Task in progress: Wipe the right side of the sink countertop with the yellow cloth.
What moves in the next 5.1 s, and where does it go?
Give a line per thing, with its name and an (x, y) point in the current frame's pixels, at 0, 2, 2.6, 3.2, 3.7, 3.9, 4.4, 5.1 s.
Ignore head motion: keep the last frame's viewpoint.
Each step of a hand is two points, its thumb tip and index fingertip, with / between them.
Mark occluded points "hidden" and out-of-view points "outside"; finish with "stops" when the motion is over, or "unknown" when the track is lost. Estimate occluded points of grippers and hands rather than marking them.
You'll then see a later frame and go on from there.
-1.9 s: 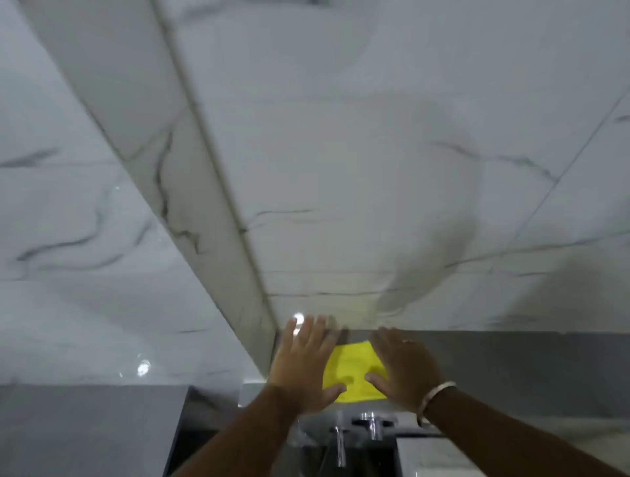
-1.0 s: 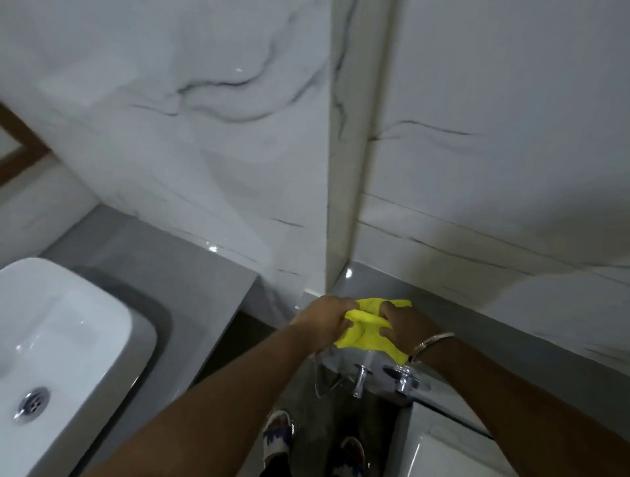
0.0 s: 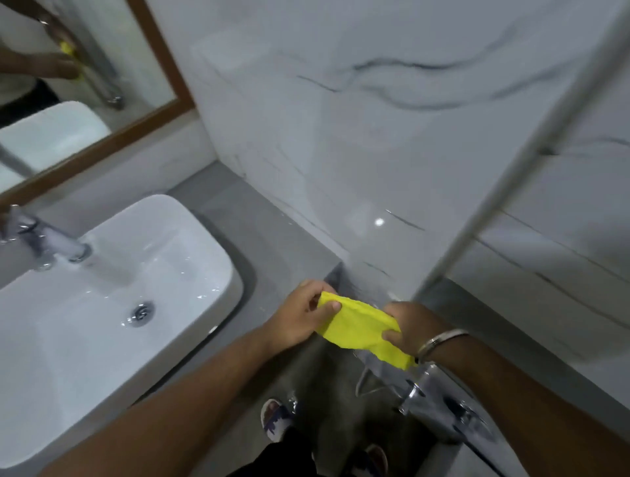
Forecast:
yellow cloth: (362, 328) (261, 219) (273, 257) (288, 248) (276, 273) (279, 249) (275, 274) (260, 327)
left hand: (336, 299)/(331, 296) (228, 235)/(211, 196) (226, 236)/(217, 199) (232, 244)/(225, 214) (235, 281)/(231, 256) (235, 280)/(230, 253) (244, 286)/(225, 251) (236, 276)/(217, 248)
right hand: (373, 328)/(377, 313) (249, 222)/(244, 212) (246, 276)/(239, 266) (270, 263)/(273, 246) (256, 284)/(245, 269) (261, 259)/(267, 244) (267, 281)/(254, 264) (259, 347)/(240, 324)

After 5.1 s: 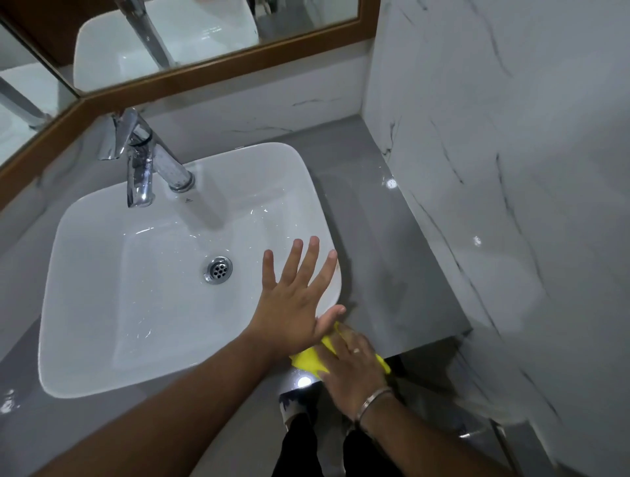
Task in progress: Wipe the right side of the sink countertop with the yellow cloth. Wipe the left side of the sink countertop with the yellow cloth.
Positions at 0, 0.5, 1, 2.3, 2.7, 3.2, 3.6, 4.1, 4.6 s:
yellow cloth: (333, 357) (292, 363) (206, 396) (218, 391) (63, 427) (78, 429) (84, 341) (66, 347) outside
left hand: (339, 304)/(330, 254) (243, 331)/(222, 279) (92, 359)/(82, 306) (81, 361)/(73, 302) outside (104, 424)/(91, 394) (93, 344)/(99, 318) (69, 355)/(59, 336) outside
right hand: (323, 380)/(312, 341) (295, 398)/(288, 355) (201, 426)/(189, 383) (192, 403)/(210, 371) (12, 451)/(46, 401) outside/(37, 343) (13, 372)/(36, 337) (21, 367)/(39, 339) outside/(33, 342)

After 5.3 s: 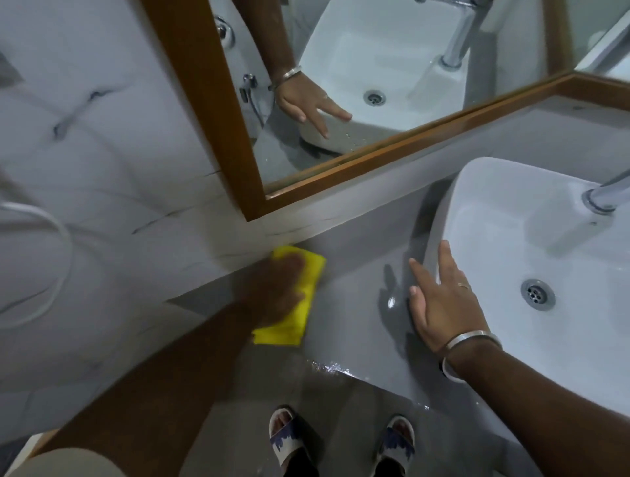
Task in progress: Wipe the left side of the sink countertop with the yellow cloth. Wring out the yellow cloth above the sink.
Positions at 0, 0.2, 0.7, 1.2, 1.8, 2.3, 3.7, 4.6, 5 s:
yellow cloth: (291, 297) (321, 322) (331, 326) (348, 342) (505, 414) outside (567, 474) outside outside
left hand: (300, 293)/(299, 263) (342, 342)/(344, 303) (355, 330)/(337, 299) (435, 292)/(437, 232) (483, 350)/(505, 303) (492, 352)/(508, 300) (529, 465)/(539, 448) (615, 297)/(613, 286) outside
right hand: (413, 285)/(416, 262) (417, 287)/(419, 264) (420, 283)/(422, 255) (341, 360)/(357, 325) (498, 436)/(514, 394) outside outside outside outside

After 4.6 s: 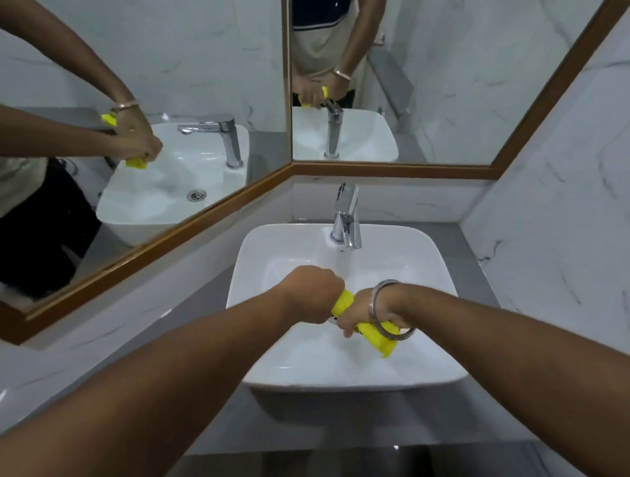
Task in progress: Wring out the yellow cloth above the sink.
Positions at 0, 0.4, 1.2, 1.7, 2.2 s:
yellow cloth: (362, 323) (337, 306) (354, 309) (372, 300) (387, 282)
left hand: (326, 303)/(325, 295) (358, 319)/(341, 322) (366, 321)/(345, 316) (361, 287)/(349, 279) (363, 267)/(356, 256)
right hand: (344, 329)/(355, 332) (356, 295)/(357, 291) (363, 314)/(361, 288) (384, 286)/(390, 281) (412, 273)/(404, 254)

